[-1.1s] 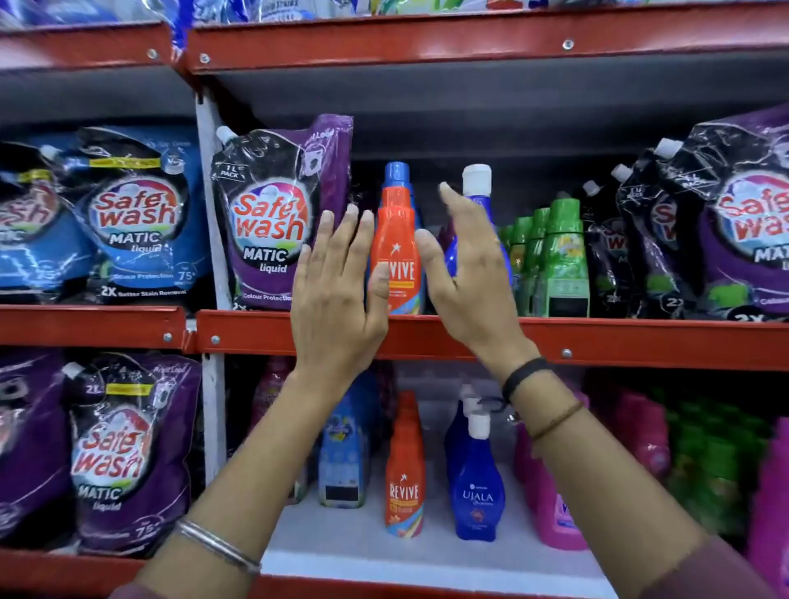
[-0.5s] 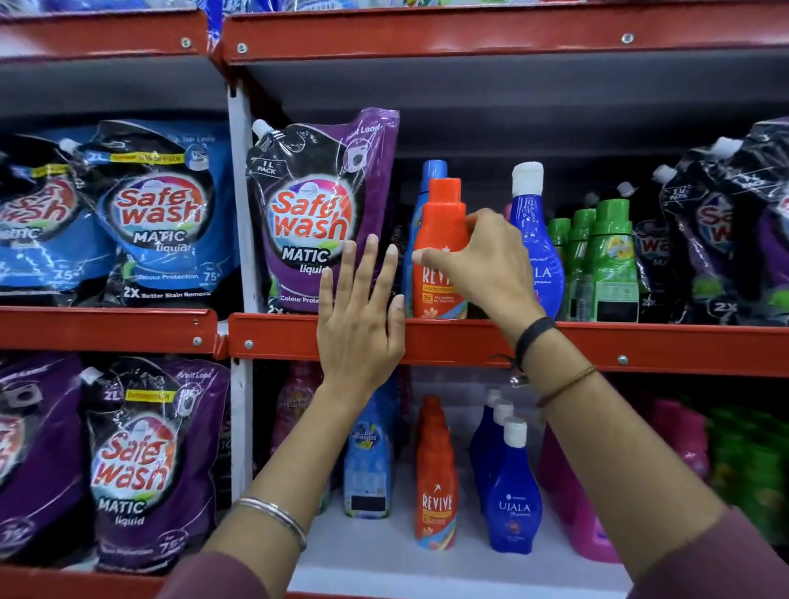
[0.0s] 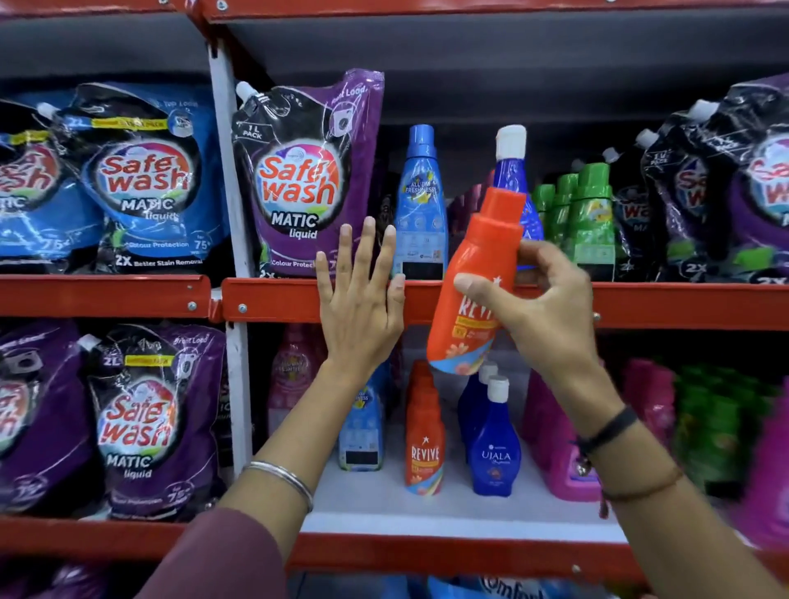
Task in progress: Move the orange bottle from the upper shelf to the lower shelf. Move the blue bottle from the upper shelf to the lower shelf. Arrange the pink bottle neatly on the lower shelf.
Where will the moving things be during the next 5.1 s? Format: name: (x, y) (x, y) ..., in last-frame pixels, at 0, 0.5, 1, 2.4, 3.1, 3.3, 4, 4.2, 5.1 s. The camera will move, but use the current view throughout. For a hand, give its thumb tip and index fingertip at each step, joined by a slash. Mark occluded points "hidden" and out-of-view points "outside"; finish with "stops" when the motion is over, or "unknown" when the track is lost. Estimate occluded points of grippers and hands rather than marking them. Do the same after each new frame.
orange Revive bottle: (476, 283) (440, 440) (425, 466) stops
blue Ujala bottle with white cap: (514, 204) (514, 204) (514, 204) (533, 195) (545, 396) (524, 443) (503, 466) (495, 463) (508, 467)
left hand: (396, 274)/(385, 228) (405, 278)/(400, 238) (404, 276)/(400, 236) (459, 273)/(449, 233) (459, 275)/(454, 238) (458, 274)/(455, 237) (459, 273)/(456, 236) (453, 271)/(448, 235) (514, 264)/(504, 223)
right hand: (461, 274)/(489, 246) (426, 443)/(450, 404) (411, 467)/(436, 430) (526, 177)/(549, 156) (537, 385)/(544, 350) (515, 437)/(524, 403) (497, 457)/(505, 423) (495, 455)/(505, 419) (753, 480)/outside

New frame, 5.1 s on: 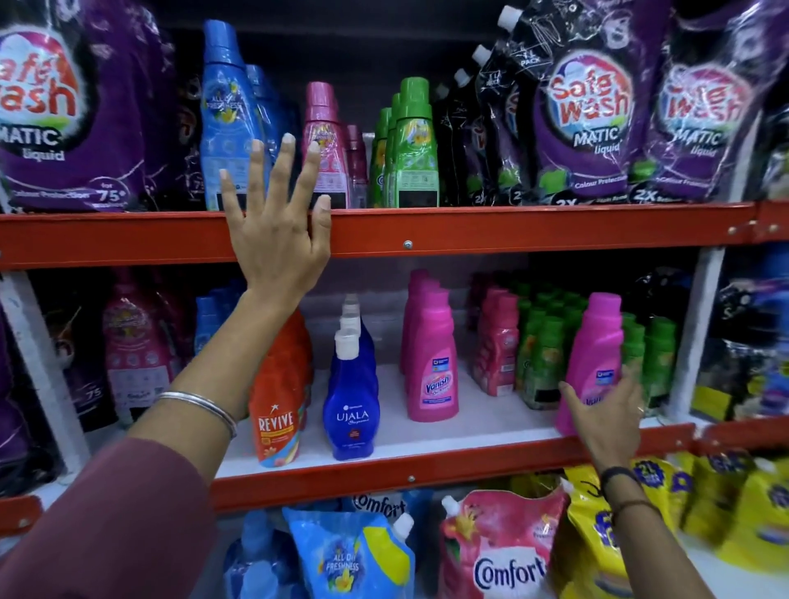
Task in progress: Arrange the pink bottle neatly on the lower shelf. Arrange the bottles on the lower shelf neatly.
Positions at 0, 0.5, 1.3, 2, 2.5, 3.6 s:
pink Vanish bottle: (593, 363) (536, 347) (435, 374) (444, 376) (447, 374) (439, 373)
left hand: (319, 192)/(308, 146) (320, 192)/(312, 145) (322, 196)/(315, 150) (440, 390)/(434, 349) (425, 387)/(421, 363) (300, 397)/(332, 380)
right hand: (563, 386)/(625, 370) (503, 370)/(563, 353) (411, 397)/(468, 378) (489, 385)/(475, 373) (482, 387)/(463, 380) (403, 392)/(374, 396)

